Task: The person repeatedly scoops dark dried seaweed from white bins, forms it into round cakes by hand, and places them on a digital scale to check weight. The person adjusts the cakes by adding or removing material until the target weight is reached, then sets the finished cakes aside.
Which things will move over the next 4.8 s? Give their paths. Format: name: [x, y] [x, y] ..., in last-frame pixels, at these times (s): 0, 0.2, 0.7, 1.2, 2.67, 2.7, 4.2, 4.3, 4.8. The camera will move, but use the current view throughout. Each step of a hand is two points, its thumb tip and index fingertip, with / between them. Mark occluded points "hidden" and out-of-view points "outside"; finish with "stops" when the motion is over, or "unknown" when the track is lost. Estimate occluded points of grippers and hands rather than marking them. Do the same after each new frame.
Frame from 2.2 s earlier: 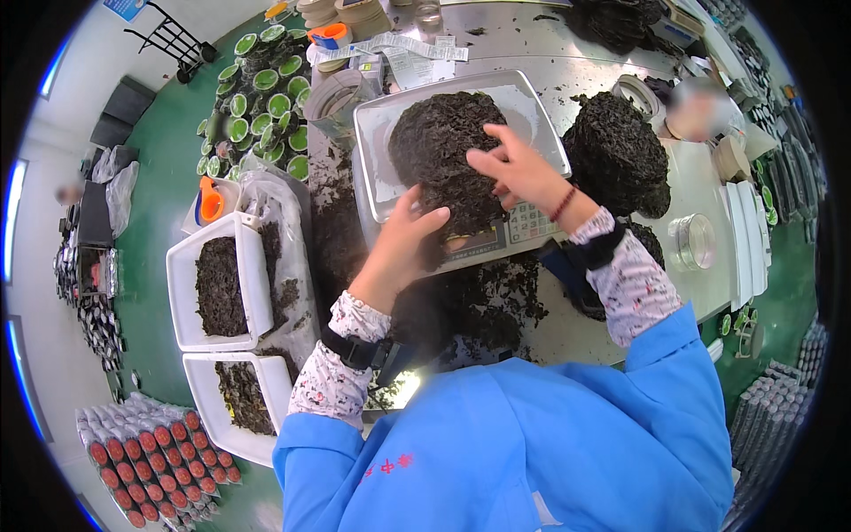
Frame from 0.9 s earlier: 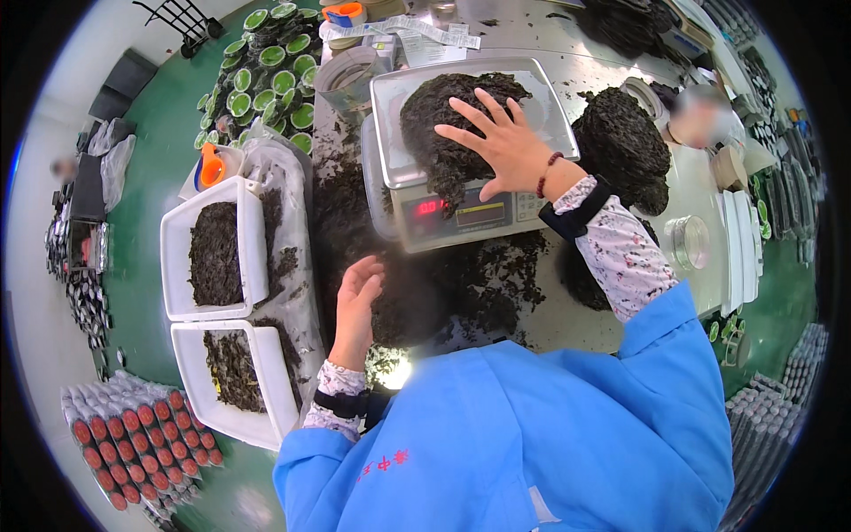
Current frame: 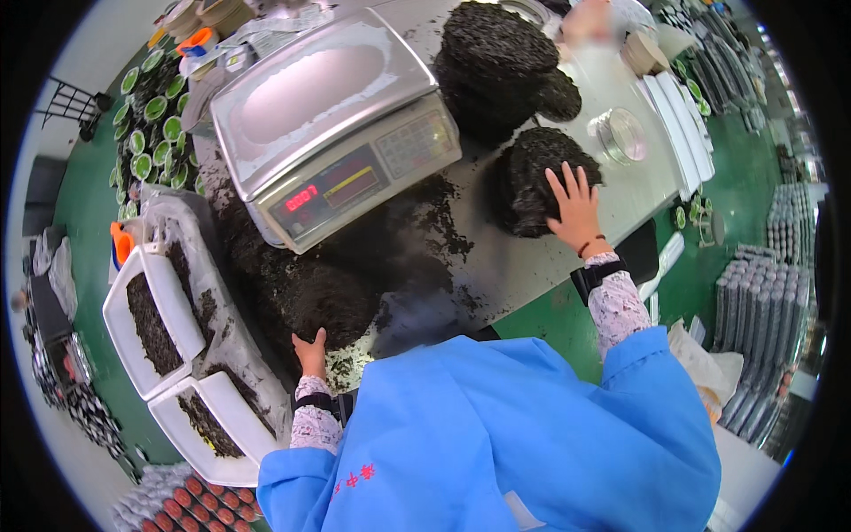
round dark seaweed cake: [499, 40] [499, 40] [499, 40] [499, 40] [619, 83] [620, 77] [315, 262] [325, 241] [340, 265]
left hand: [322, 331]/[291, 332] [321, 330]/[289, 334] [314, 334]/[290, 334] [382, 278]/[375, 258] [375, 268]/[366, 254] [359, 283]/[350, 269] [315, 314]/[310, 310] [313, 314]/[305, 316] [253, 359]/[232, 344]
right hand: [554, 218]/[549, 171] [537, 237]/[532, 188] [575, 180]/[564, 163] [591, 210]/[595, 205] [627, 111]/[630, 108] [626, 105]/[628, 103] [336, 265]/[339, 251] [354, 243]/[351, 229] [367, 229]/[352, 210]

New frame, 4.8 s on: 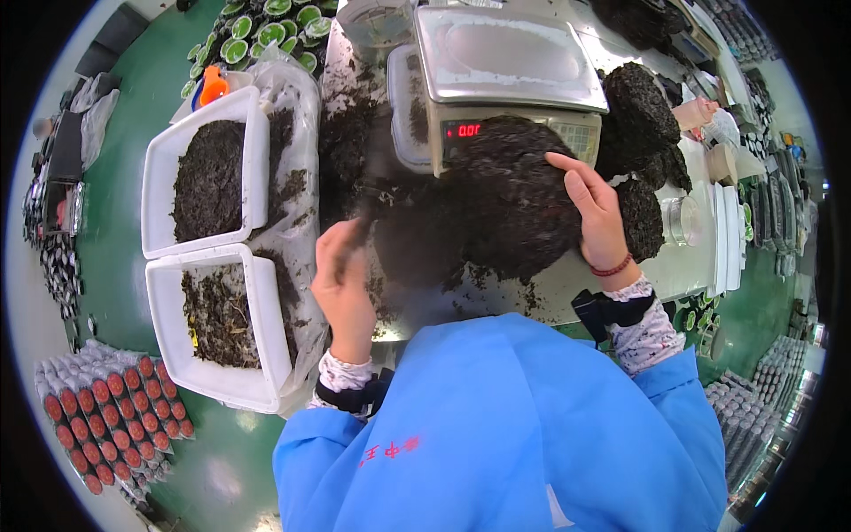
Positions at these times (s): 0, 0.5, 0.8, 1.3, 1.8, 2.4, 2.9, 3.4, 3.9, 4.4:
round dark seaweed cake: [512, 197] [550, 41] [534, 72] [534, 72] [534, 72] [534, 72] [555, 86] [700, 200] [632, 213] [632, 213]
round dark seaweed cake: hidden hidden [424, 240] [427, 239] [488, 175] [424, 263] [430, 150] [515, 78] stops
thin round seaweed sheet: hidden hidden hidden [414, 239] [371, 230] [378, 272] hidden hidden hidden hidden
round dark seaweed cake: hidden hidden hidden hidden hidden hidden [441, 251] [441, 251] [438, 236] [470, 236]
left hand: [361, 248]/[351, 220] [376, 227]/[354, 205] [410, 272]/[381, 263] [446, 268]/[427, 235] [350, 266]/[344, 248] [364, 282]/[357, 270] [366, 131]/[341, 116] [370, 184]/[354, 179] [402, 256]/[374, 253] [459, 265]/[444, 245]
right hand: [567, 176]/[551, 158] [607, 41]/[609, 34] [531, 175]/[531, 157] [447, 275]/[441, 238] [542, 190]/[532, 178] [483, 261]/[463, 246] [570, 126]/[560, 96] [686, 249]/[700, 218] [523, 279]/[520, 250] [468, 273]/[466, 240]

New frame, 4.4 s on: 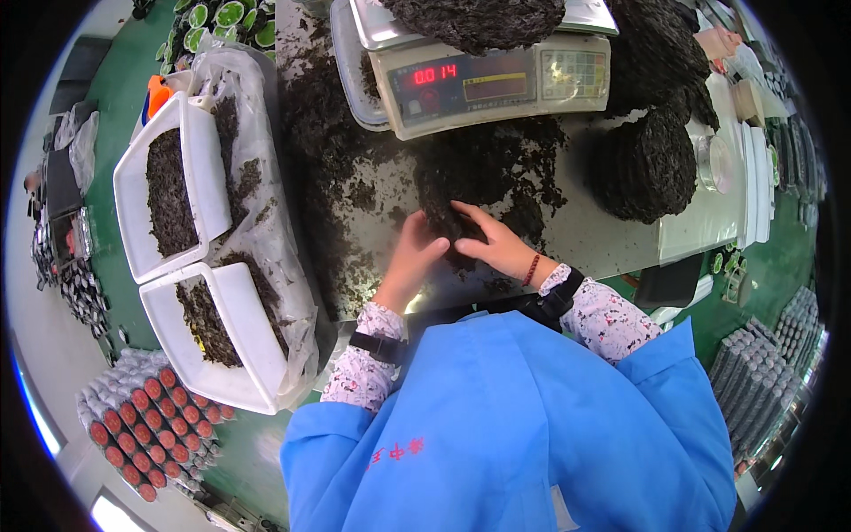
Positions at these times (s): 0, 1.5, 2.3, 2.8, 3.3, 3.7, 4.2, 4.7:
round dark seaweed cake: [475, 13] [475, 13] [475, 13] [475, 13] [475, 13] [475, 13] [697, 99] [672, 161]
round dark seaweed cake: [445, 213] [426, 196] outside outside outside outside outside [651, 161]
left hand: [446, 237]/[431, 210] [449, 320]/[429, 251] outside outside outside [206, 12]/outside [312, 1]/outside [394, 217]/[358, 212]
right hand: [458, 246]/[454, 203] [500, 170]/[471, 143] [484, 12]/outside [457, 2]/outside outside [483, 109]/[475, 54] [726, 168]/[734, 122] [647, 235]/[654, 207]

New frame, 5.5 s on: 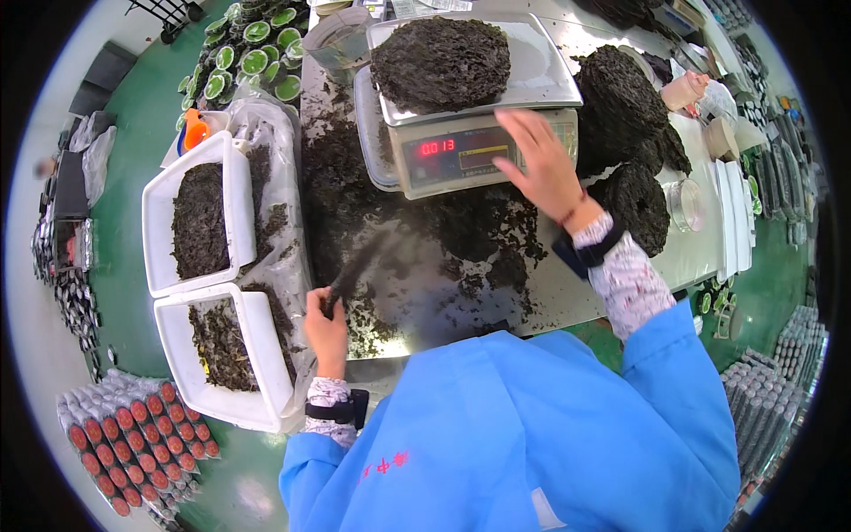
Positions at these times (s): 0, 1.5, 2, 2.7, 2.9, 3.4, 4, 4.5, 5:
round dark seaweed cake: [356, 266] [574, 45] [483, 69] stops
left hand: [337, 304]/[330, 294] [286, 250]/[274, 225] [358, 247]/[351, 237] [337, 203]/[311, 217] [333, 201]/[322, 200] [412, 256]/[413, 249] [431, 262]/[436, 239] [397, 273]/[396, 256] [463, 46]/[436, 18]
right hand: [502, 160]/[499, 114] [627, 99]/[620, 83] [515, 224]/[519, 183] [464, 247]/[487, 223] [461, 256]/[477, 239] [466, 263]/[466, 246] [519, 52]/[520, 34] [470, 257]/[453, 240] [521, 209]/[495, 188]

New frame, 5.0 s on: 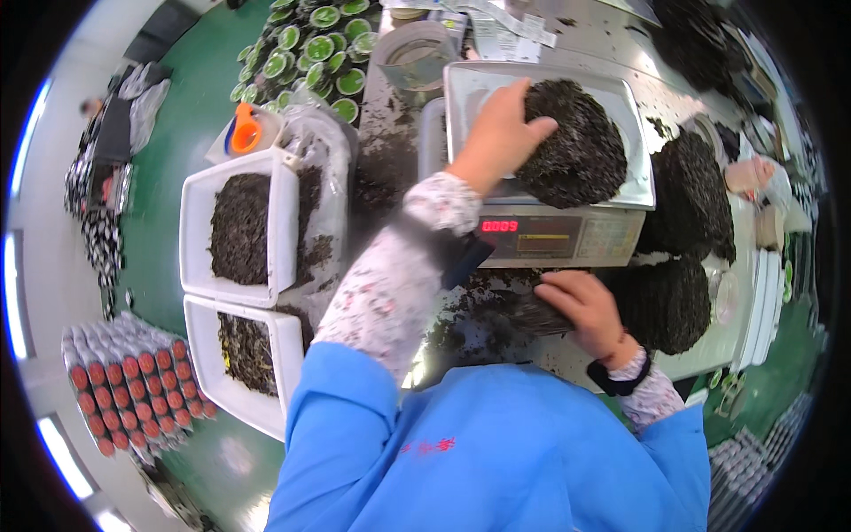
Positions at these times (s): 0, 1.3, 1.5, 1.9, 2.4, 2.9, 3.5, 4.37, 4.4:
round dark seaweed cake: [568, 142] [568, 142] [568, 142] [569, 147] [593, 202] [663, 309] [663, 309] hidden hidden
left hand: [549, 123]/[526, 79] [362, 229]/[371, 211] [364, 198]/[377, 176] [585, 153]/[589, 115] [603, 190]/[596, 148] [455, 233]/[455, 199] [384, 436]/[385, 436] [432, 509]/[432, 505] [431, 509]/[430, 505]
right hand: [563, 307]/[545, 286] [518, 331]/[515, 318] [537, 324]/[536, 312] [568, 309]/[568, 295] [642, 241]/[655, 216] [736, 215]/[750, 214] [572, 345]/[591, 328] [455, 384]/[452, 383] [456, 393]/[454, 393]

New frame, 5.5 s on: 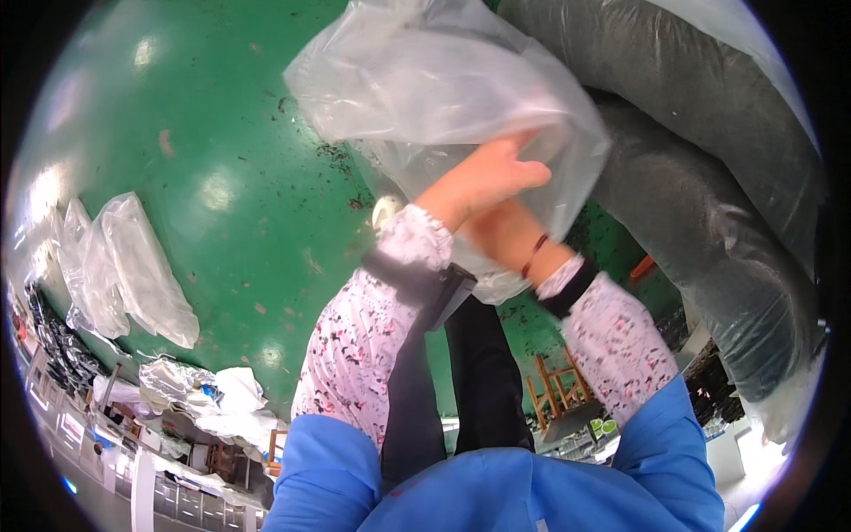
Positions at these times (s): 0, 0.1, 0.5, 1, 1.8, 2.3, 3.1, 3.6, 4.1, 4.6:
large clear plastic bag: [445, 120] [459, 124] [464, 143] [439, 156] [419, 180] [414, 174] [397, 177] [415, 220] stops
stack of round seaweed sheets: hidden hidden hidden hidden hidden hidden [428, 242] [436, 268] [443, 304] [437, 299]
left hand: [534, 167]/[541, 151] [524, 163]/[534, 146] [501, 167]/[509, 149] [471, 177]/[480, 165] [387, 239]/[393, 212] [390, 237]/[393, 206] [314, 120]/[316, 111] [322, 265]/[337, 238] [430, 289]/[409, 264] [428, 289]/[396, 265]
right hand: [471, 218]/[460, 204] [530, 162]/[526, 148] [541, 165]/[535, 156] [522, 192]/[518, 177] [508, 204]/[507, 185] [502, 162]/[504, 145] [495, 176]/[498, 158] [442, 230]/[424, 184] [449, 266]/[433, 221] [478, 227]/[482, 200]

